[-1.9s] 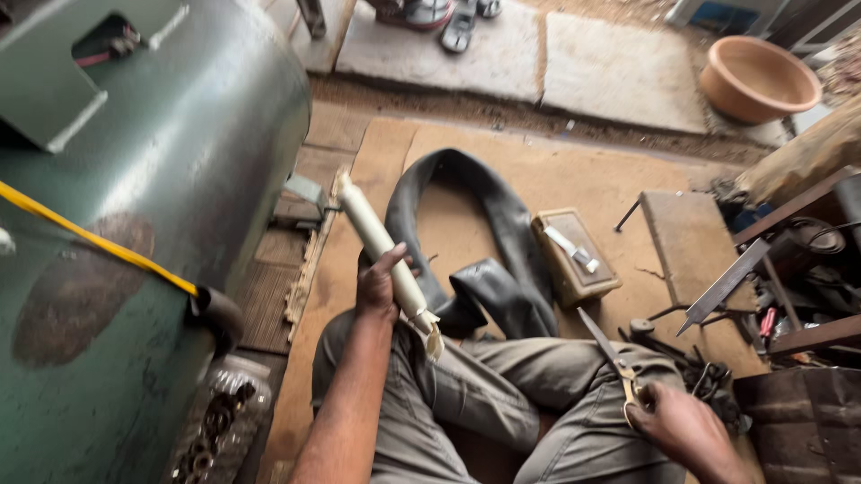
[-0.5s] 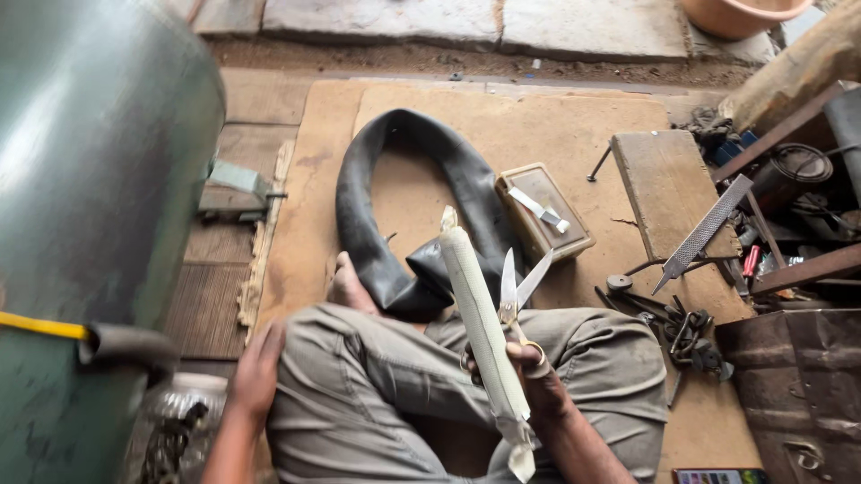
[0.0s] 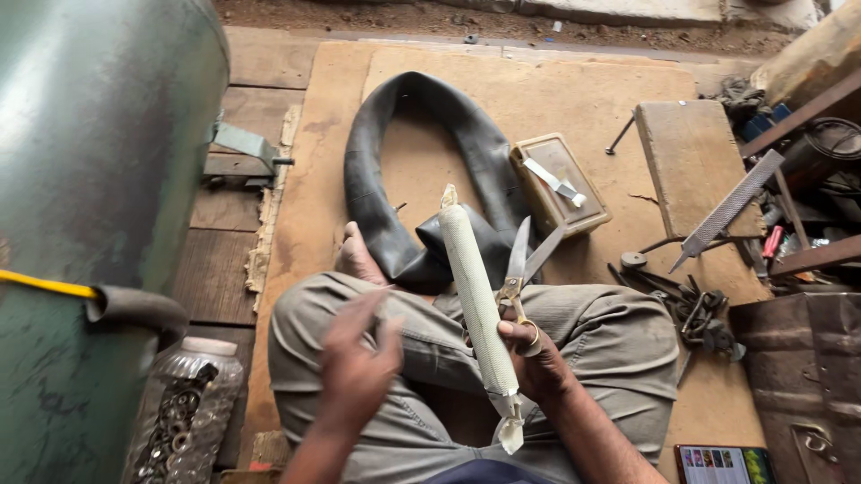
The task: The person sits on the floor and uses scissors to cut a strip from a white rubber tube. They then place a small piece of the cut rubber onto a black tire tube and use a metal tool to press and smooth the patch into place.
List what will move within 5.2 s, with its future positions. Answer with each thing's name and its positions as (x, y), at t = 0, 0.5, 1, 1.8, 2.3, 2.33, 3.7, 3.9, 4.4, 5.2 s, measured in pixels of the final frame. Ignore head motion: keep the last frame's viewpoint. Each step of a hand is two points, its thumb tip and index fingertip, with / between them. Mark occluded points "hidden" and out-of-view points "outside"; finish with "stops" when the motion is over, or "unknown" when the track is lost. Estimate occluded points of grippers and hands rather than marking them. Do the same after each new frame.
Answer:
white rubber roll: (478, 307) (440, 319) (235, 325) (374, 302) (454, 303) (459, 303) (470, 303) (469, 306) (501, 293) (489, 300)
brass-handled scissors: (513, 288) (490, 296) (487, 286) (486, 304) (503, 290) (505, 289) (506, 287) (510, 289) (547, 293) (542, 301)
left hand: (396, 321)/(386, 291) (458, 322)/(433, 309) (260, 316)/(201, 285) (352, 281)/(365, 264) (448, 277)/(455, 273) (452, 279)/(457, 273) (469, 276)/(460, 268) (462, 275)/(455, 263) (501, 305)/(483, 297) (491, 295)/(476, 278)
right hand: (504, 326)/(476, 315) (472, 353)/(466, 327) (474, 337)/(469, 330) (461, 349)/(460, 322) (470, 334)/(473, 319) (472, 335)/(475, 319) (472, 327)/(476, 310) (474, 329)/(481, 312) (507, 316)/(507, 304) (499, 316)/(512, 312)

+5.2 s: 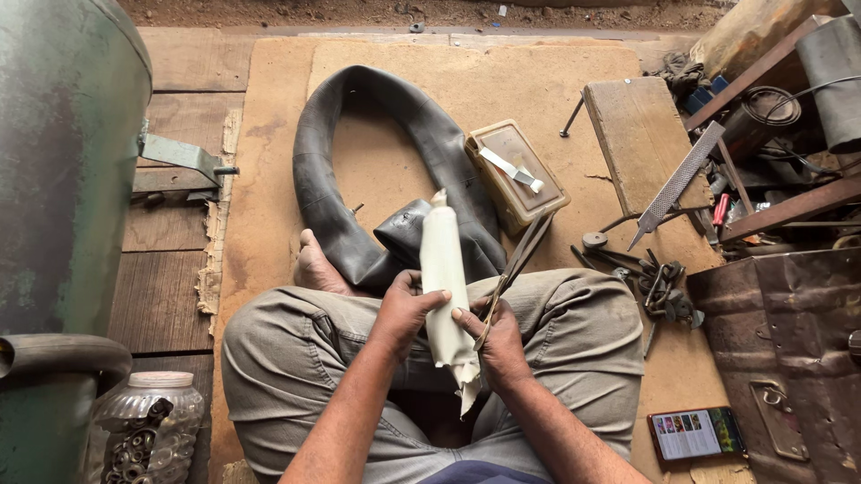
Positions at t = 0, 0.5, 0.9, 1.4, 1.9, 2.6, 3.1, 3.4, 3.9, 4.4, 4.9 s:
brass-handled scissors: (499, 292) (511, 282) (517, 345) (531, 435) (515, 429) (531, 410) (499, 418) (461, 396) (455, 381) stops
left hand: (449, 292)/(433, 275) (445, 300)/(432, 277) (436, 314)/(432, 297) (441, 341)/(437, 344) (442, 341)/(442, 350) (421, 325)/(416, 327) (432, 335)/(427, 320) (436, 339)/(429, 329) stops
right hand: (459, 311)/(471, 305) (474, 312)/(485, 301) (512, 373)/(509, 388) (563, 451)/outside (545, 426)/outside (554, 421)/(561, 466) (523, 421)/(531, 470) (480, 404)/(475, 449) (469, 392)/(458, 436) (469, 389)/(460, 432) (458, 399)/(464, 438)

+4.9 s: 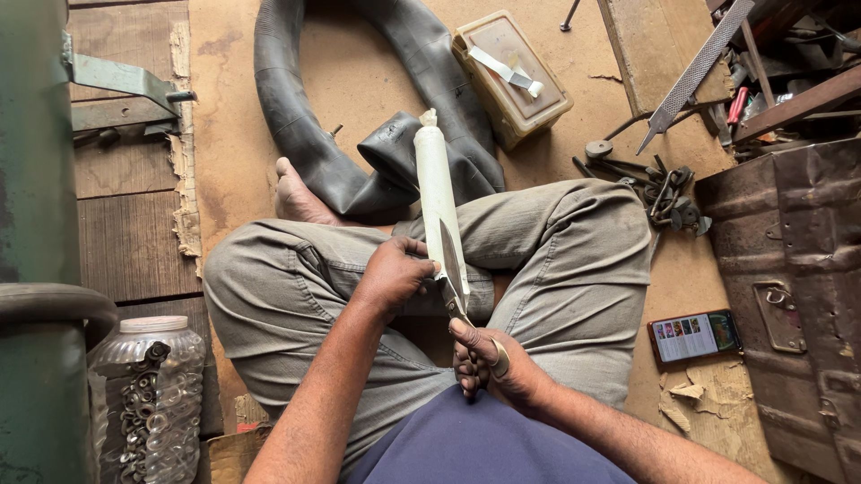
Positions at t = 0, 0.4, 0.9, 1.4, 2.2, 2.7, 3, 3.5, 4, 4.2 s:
brass-handled scissors: (455, 300) (456, 303) (458, 282) (453, 285) (450, 279) (434, 286) (452, 277) (453, 272) (455, 267) (457, 264)
left hand: (437, 266)/(431, 255) (439, 264)/(435, 254) (445, 260)/(446, 261) (442, 261)/(439, 255) (433, 242)/(437, 255) (413, 240)/(417, 252) (438, 243)/(443, 252) stops
right hand: (459, 321)/(467, 356) (452, 325)/(467, 360) (451, 301)/(463, 331) (447, 309)/(458, 338) (448, 293)/(451, 327) (421, 311)/(436, 326) (442, 298)/(460, 323) (441, 291)/(455, 316) (438, 294)/(453, 316) (448, 286)/(458, 310)

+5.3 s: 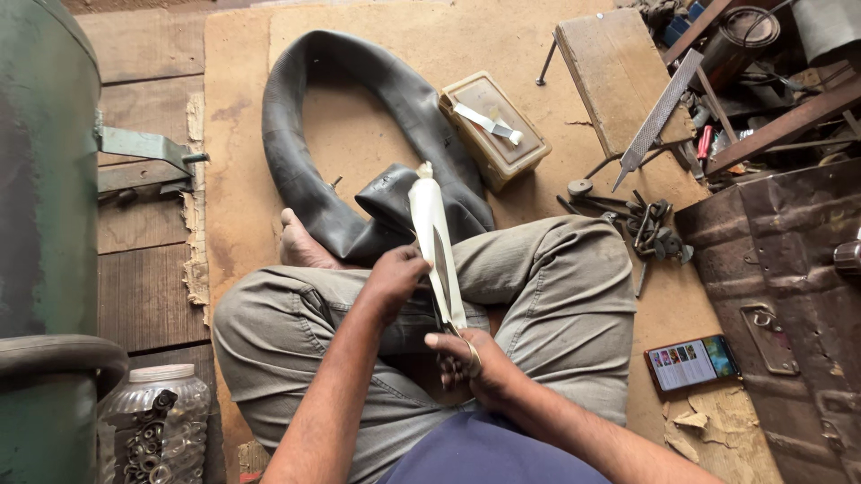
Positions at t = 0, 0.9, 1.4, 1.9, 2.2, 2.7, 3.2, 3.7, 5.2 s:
white rubber roll: (437, 255) (447, 266) (446, 266) (448, 266) (448, 266) (447, 270) (456, 273) (453, 276) (458, 284)
brass-handled scissors: (448, 309) (456, 308) (452, 306) (452, 297) (454, 299) (453, 303) (455, 293) (455, 296) (452, 289)
right hand: (431, 337)/(444, 351) (440, 335)/(451, 354) (437, 331)/(448, 354) (451, 312)/(455, 347) (440, 327)/(453, 350) (435, 330)/(452, 351) (450, 314)/(454, 345) (438, 325)/(451, 351) (440, 320)/(448, 343)

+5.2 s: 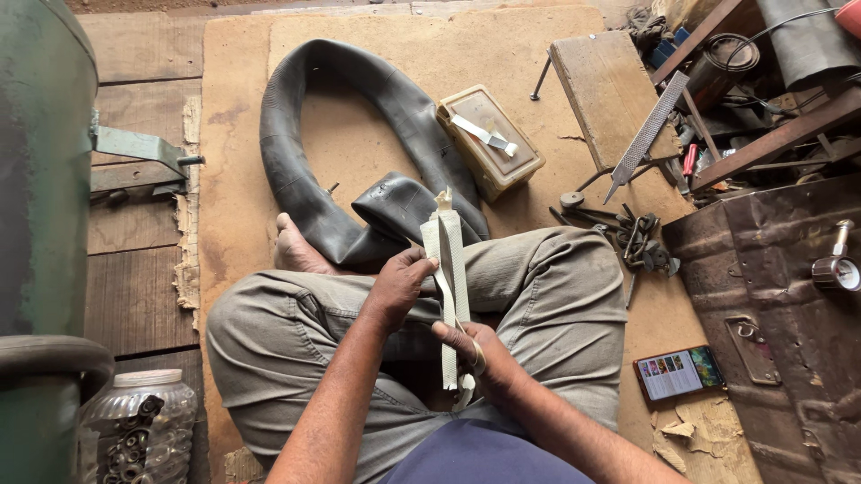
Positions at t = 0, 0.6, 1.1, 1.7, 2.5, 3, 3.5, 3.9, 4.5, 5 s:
brass-handled scissors: (451, 296) (450, 294) (448, 294) (448, 280) (447, 270) (448, 256) (545, 166) (563, 156) (614, 124) (614, 124)
long narrow white rubber strip: (445, 309) (445, 303) (444, 302) (444, 303) (443, 302) (445, 304) (431, 289) (433, 287) (428, 293) (424, 296)
left hand: (435, 260)/(442, 263) (435, 259)/(444, 259) (431, 249)/(437, 251) (433, 248)/(438, 248) (433, 249)/(442, 244) (433, 250)/(444, 243) (425, 251)/(434, 247) (425, 247)/(438, 243) (423, 249)/(432, 249) (421, 254)/(430, 254)
right hand: (438, 327)/(445, 350) (435, 328)/(446, 345) (432, 330)/(444, 347) (433, 315)/(441, 336) (432, 305)/(440, 325) (438, 286)/(445, 311) (530, 191)/(528, 207) (556, 171)/(546, 182) (529, 166)/(524, 151) (483, 339)/(440, 314)

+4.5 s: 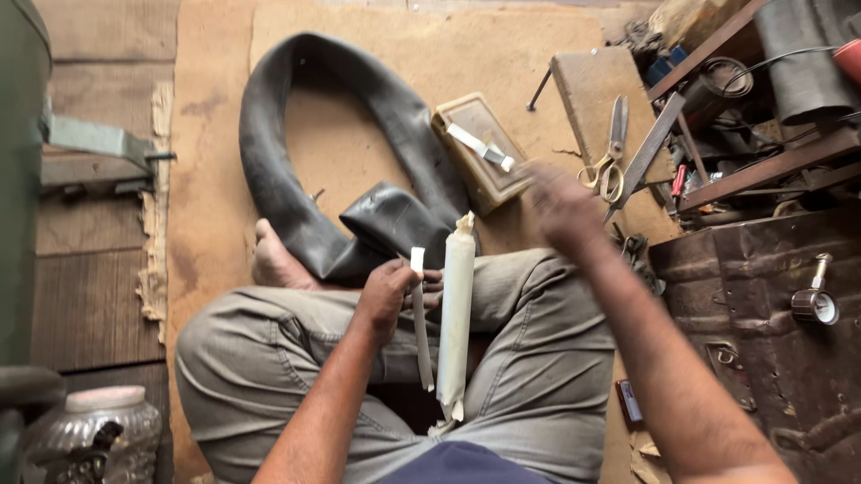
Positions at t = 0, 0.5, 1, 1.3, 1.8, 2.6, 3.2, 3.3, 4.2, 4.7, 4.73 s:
white rubber roll: (455, 317) (455, 317) (455, 317) (448, 312) (456, 287) (440, 271) (422, 250) (419, 247) (422, 284) (441, 304) (441, 303)
long narrow white rubber strip: (420, 317) (416, 321) (415, 322) (416, 310) (426, 295) (399, 216) (378, 192) (369, 185) (362, 201) (394, 204) (391, 205)
left hand: (416, 272)/(425, 271) (414, 277)/(424, 277) (417, 276)/(426, 275) (419, 271)/(428, 267) (419, 258)/(428, 253) (418, 213)/(432, 217) (406, 193)/(394, 186) (405, 185)/(392, 184) (391, 189)/(410, 193) (429, 215)/(421, 197) (429, 215)/(419, 198)
right hand: (531, 190)/(526, 175) (476, 367)/(432, 340) (481, 320)/(458, 296) (443, 313)/(438, 297) (439, 323)/(482, 269) (504, 234)/(501, 196) (418, 283)/(442, 197) (404, 300)/(434, 213) (449, 267)/(407, 287) (470, 260)/(419, 294) (469, 260)/(420, 296)

